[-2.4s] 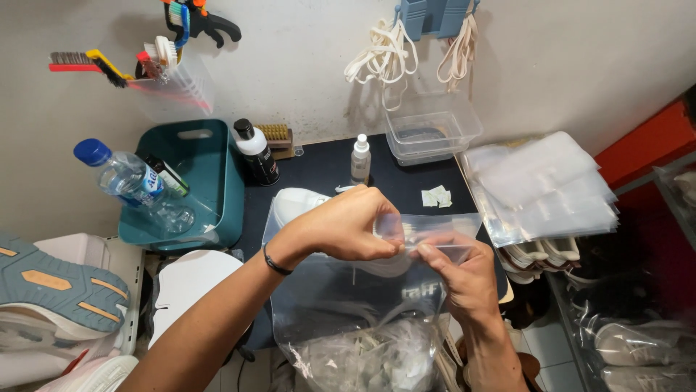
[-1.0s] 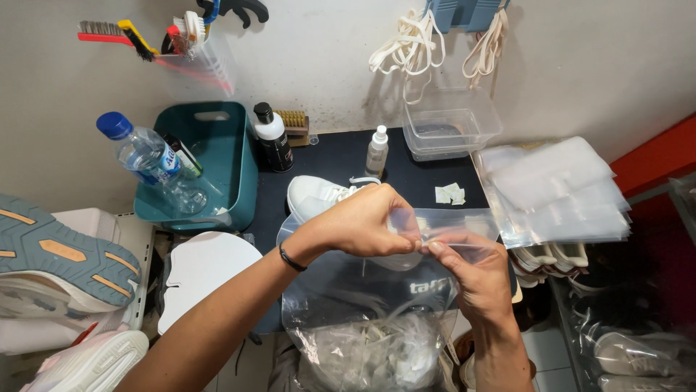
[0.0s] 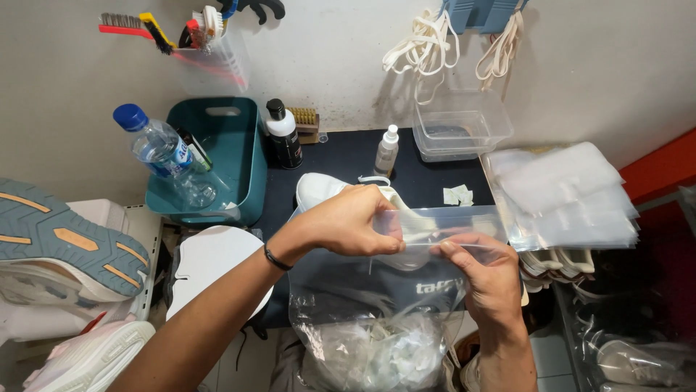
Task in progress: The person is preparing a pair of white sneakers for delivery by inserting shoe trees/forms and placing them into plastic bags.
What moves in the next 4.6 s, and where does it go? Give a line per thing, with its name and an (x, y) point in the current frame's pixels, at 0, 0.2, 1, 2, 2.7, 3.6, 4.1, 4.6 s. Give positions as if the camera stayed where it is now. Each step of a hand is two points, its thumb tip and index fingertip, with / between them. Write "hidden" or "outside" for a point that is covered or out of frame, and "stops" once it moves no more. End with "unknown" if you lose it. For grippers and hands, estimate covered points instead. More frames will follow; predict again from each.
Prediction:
clear zip bag of small white sachets: (381, 305) (382, 305) (381, 303) (387, 298) (392, 294) (386, 302) (377, 311) (369, 318)
left hand: (398, 247)/(386, 249) (390, 244)/(388, 249) (369, 240)/(362, 242) (318, 235)/(318, 246) (310, 230)/(309, 234) (351, 237)/(317, 229) (360, 254)/(336, 242) (367, 268)/(347, 243)
right hand: (442, 246)/(443, 241) (442, 246)/(441, 245) (454, 247)/(453, 243) (465, 244)/(467, 244) (488, 241)/(486, 248) (482, 241)/(486, 244) (400, 257)/(413, 240) (372, 269)/(374, 267)

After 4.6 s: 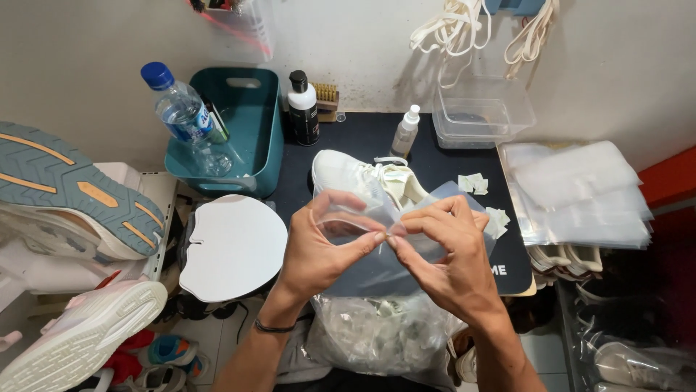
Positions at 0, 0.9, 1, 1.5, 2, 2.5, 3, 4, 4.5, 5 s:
clear zip bag of small white sachets: (383, 285) (394, 279) (393, 277) (395, 272) (400, 270) (402, 273) (401, 269) (417, 267) (422, 274) (423, 271)
left hand: (385, 237)/(366, 211) (347, 232)/(325, 221) (341, 225)/(319, 221) (325, 212)/(319, 211) (354, 220)/(338, 205) (327, 202)/(322, 200) (306, 181)/(295, 144) (443, 224)/(435, 232) (467, 229)/(457, 229) (464, 234)/(455, 236)
right hand: (389, 239)/(391, 236) (440, 244)/(445, 253) (445, 242)/(449, 249) (463, 229)/(509, 175) (495, 210)/(521, 181) (505, 213)/(540, 191) (510, 218)/(540, 195) (495, 223)/(529, 199) (481, 228)/(521, 193) (473, 235)/(522, 193)

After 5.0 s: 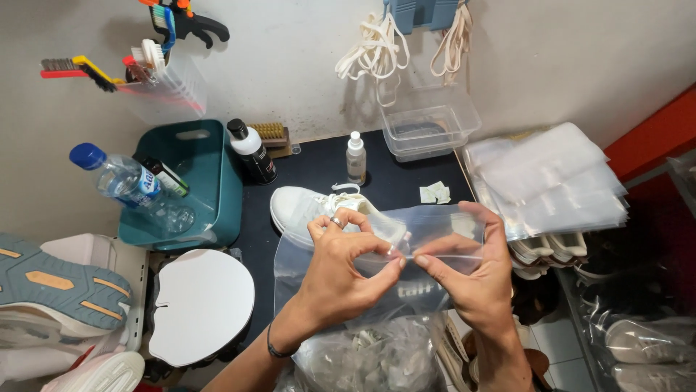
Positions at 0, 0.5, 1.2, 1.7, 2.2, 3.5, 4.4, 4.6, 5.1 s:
clear zip bag of small white sachets: (370, 307) (372, 304) (374, 298) (372, 295) (360, 299) (365, 295) outside outside (367, 369)
left hand: (403, 263)/(396, 265) (360, 267)/(356, 268) (266, 238)/(249, 208) (268, 240)/(279, 243) (290, 254)/(281, 257) (282, 295)/(281, 301) outside outside (267, 339)/(226, 374)
right hand: (416, 260)/(457, 209) (432, 258)/(473, 215) (444, 245)/(474, 215) (446, 240)/(478, 214) (396, 245)/(412, 219) (427, 265)/(419, 269) outside/(410, 360) outside/(401, 389) (429, 319)/(415, 335)

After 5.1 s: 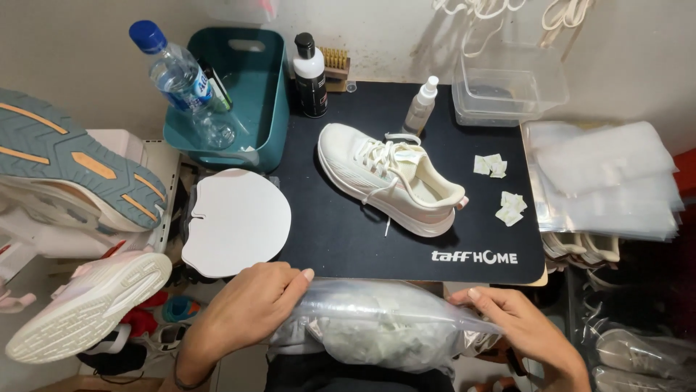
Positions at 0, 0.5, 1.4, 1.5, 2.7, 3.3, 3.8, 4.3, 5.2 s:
clear zip bag of small white sachets: (383, 321) (387, 302) (387, 302) (387, 302) (387, 302) (387, 302) hidden hidden hidden
white notched cardboard shoe form: (237, 222) (237, 222) (237, 222) (239, 213) (251, 204) (412, 118) (437, 85) (445, 58) (456, 45)
left hand: (310, 273)/(268, 296) (333, 190)/(322, 188) (276, 255)/(211, 200) (275, 257)/(212, 202) (208, 202)/(148, 167) (322, 82)/(343, 65) (430, 42)/(419, 39) outside outside
right hand: (471, 289)/(448, 301) (433, 218)/(431, 191) (277, 232)/(284, 185) (269, 228)/(284, 186) (310, 183)/(313, 175) (466, 111)/(471, 79) (474, 84)/(456, 81) (484, 5)/(485, 0) outside

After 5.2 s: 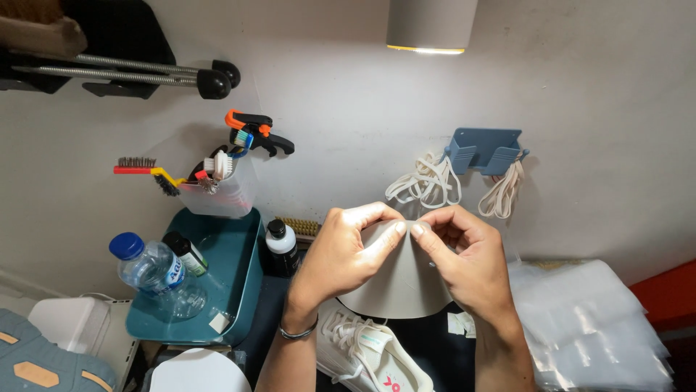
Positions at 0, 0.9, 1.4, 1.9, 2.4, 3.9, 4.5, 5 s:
white notched cardboard shoe form: (400, 270) (401, 267) (404, 269) (406, 265) (412, 259) (415, 240) (415, 231) (414, 228)
left hand: (398, 230)/(407, 236) (400, 225)/(407, 229) (401, 226)/(416, 226) (396, 235)/(403, 237) (403, 233)/(409, 234) (406, 229)/(401, 245) (406, 231)/(399, 241) (399, 236)/(392, 247)
right hand: (415, 225)/(415, 224) (415, 226)/(418, 230) (413, 233)/(420, 233) (417, 231)/(425, 229) (420, 229)/(429, 231) (419, 221)/(429, 217) (420, 225)/(433, 222) (416, 231)/(431, 226)

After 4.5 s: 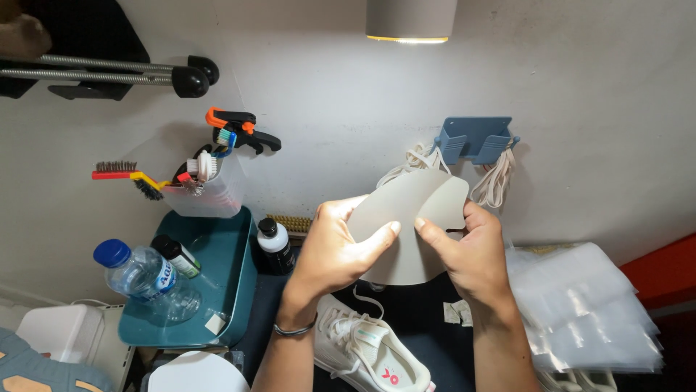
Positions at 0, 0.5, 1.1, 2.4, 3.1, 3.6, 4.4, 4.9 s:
white notched cardboard shoe form: (407, 226) (405, 223) (403, 207) (391, 190) (394, 180) (396, 180) (375, 264) (353, 352)
left hand: (397, 227)/(390, 237) (390, 232)/(383, 244) (380, 234)/(382, 235) (376, 231)/(369, 233) (377, 233)/(369, 224) (381, 233)/(375, 226) (326, 320)/(320, 201) outside/(301, 306)
right hand: (412, 220)/(424, 216) (407, 226)/(422, 220) (406, 229)/(417, 217) (388, 234)/(401, 239) (387, 233)/(408, 246) (385, 236)/(400, 235) (401, 252)/(397, 226) (442, 297)/(415, 267)

